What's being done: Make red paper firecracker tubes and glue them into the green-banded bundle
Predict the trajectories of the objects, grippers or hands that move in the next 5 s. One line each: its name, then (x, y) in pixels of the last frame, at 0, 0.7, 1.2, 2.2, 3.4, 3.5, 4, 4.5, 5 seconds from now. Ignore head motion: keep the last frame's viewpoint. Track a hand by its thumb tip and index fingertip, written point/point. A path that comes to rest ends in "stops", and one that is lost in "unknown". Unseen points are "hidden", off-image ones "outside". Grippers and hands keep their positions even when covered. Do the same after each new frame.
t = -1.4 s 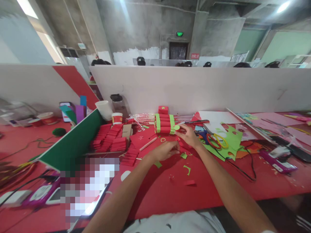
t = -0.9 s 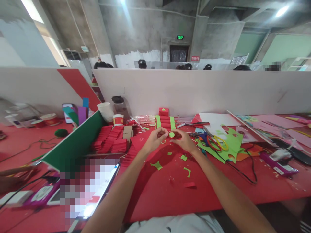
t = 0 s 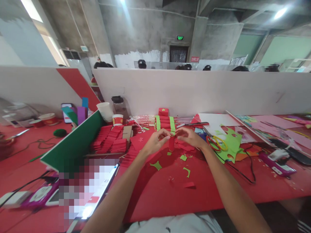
blue hot glue gun: (203, 135) (203, 135) (203, 135) (203, 135) (200, 120) (200, 120) (203, 123) stops
yellow-handled scissors: (218, 143) hidden hidden (237, 147) (234, 146) stops
right hand: (177, 138)/(175, 134) (208, 133)/(206, 129) (208, 132)/(207, 128) (220, 132)/(217, 126) (199, 128)/(201, 123) (198, 128)/(199, 123) (197, 126)/(204, 119) (196, 126)/(201, 126) (196, 127)/(200, 127)

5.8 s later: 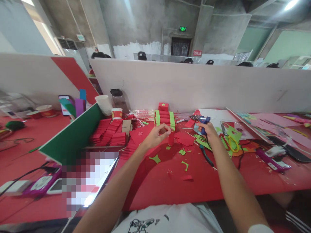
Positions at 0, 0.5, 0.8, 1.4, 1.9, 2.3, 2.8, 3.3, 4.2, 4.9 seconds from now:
blue hot glue gun: (203, 120) (204, 119) (198, 121) (203, 120) (204, 119) (202, 119) (203, 120) (205, 120) (203, 120) (190, 121)
right hand: (196, 124)/(200, 125) (198, 124)/(200, 124) (195, 127)/(196, 128) (197, 124)/(198, 121) (197, 123)/(202, 113) (196, 124)/(199, 116) (196, 124)/(198, 124) (200, 123)/(197, 121) (196, 124)/(197, 123) (182, 126)/(182, 128)

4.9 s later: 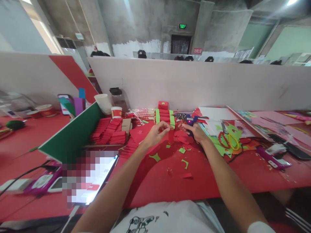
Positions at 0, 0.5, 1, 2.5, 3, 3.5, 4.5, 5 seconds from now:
blue hot glue gun: (190, 120) (193, 120) (191, 121) (180, 123) stops
red paper tube: (171, 137) (171, 136) (171, 136) (174, 170) stops
right hand: (182, 125)/(182, 127) (188, 122)/(184, 127) (187, 123)/(183, 128) (172, 130)/(174, 130) stops

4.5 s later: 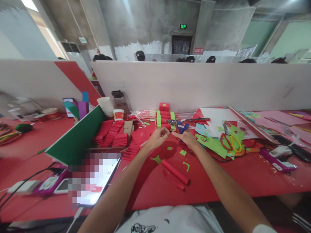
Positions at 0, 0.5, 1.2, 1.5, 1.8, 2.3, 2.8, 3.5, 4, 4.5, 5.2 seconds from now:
blue hot glue gun: (179, 126) (179, 126) (179, 126) (180, 126) (182, 123) (185, 124) (182, 128) (180, 129) (180, 130) (182, 128) (187, 123)
left hand: (168, 135)/(169, 136) (168, 135)/(169, 136) (168, 136)/(169, 137) (168, 136)/(169, 137) (166, 132)/(166, 134) (162, 127)/(161, 130) (161, 128)/(161, 129) (162, 128)/(161, 129) (162, 128)/(161, 130) (161, 128)/(161, 129) (159, 126)/(159, 127)
right hand: (172, 133)/(174, 133) (172, 133)/(174, 133) (172, 133)/(174, 133) (172, 133)/(174, 134) (178, 124)/(177, 130) (180, 127)/(178, 131) (178, 131)/(181, 136) (176, 132)/(181, 138) (176, 132)/(181, 138) (178, 131)/(181, 137) (184, 124)/(182, 133)

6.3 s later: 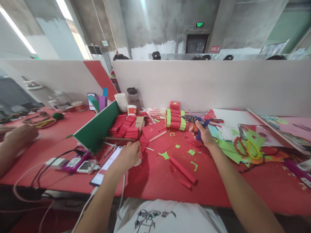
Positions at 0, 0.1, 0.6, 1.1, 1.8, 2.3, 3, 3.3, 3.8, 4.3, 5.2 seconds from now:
blue hot glue gun: (200, 121) (199, 121) (196, 123) (189, 129) (187, 130) (186, 130) (186, 131) (186, 130) (186, 130) (186, 130) (189, 128)
left hand: (137, 154)/(139, 155) (139, 150)/(141, 152) (170, 122)/(168, 125) (169, 126)/(168, 127) stops
right hand: (196, 121)/(192, 130) (196, 122)/(192, 130) (192, 124)/(189, 132) (186, 131)/(188, 135) (183, 132)/(187, 137) (183, 133)/(187, 137) (182, 133)/(186, 137) (182, 133)/(186, 136) (182, 133)/(186, 137) (182, 133)/(186, 137) (185, 130)/(188, 133)

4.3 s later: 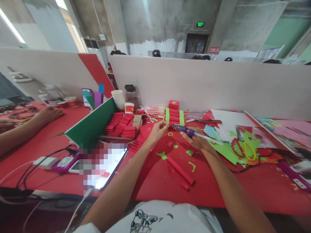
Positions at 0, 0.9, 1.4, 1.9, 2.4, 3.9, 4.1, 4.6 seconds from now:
blue hot glue gun: (185, 130) (188, 129) (186, 129) (186, 129) (186, 128) (189, 131) (195, 123) (200, 121)
right hand: (181, 133)/(185, 137) (184, 130)/(187, 134) (183, 132)/(185, 134) (183, 131)/(186, 134) (183, 131)/(186, 135) (188, 134)/(190, 140) (192, 127)/(190, 133) (196, 128)/(195, 130)

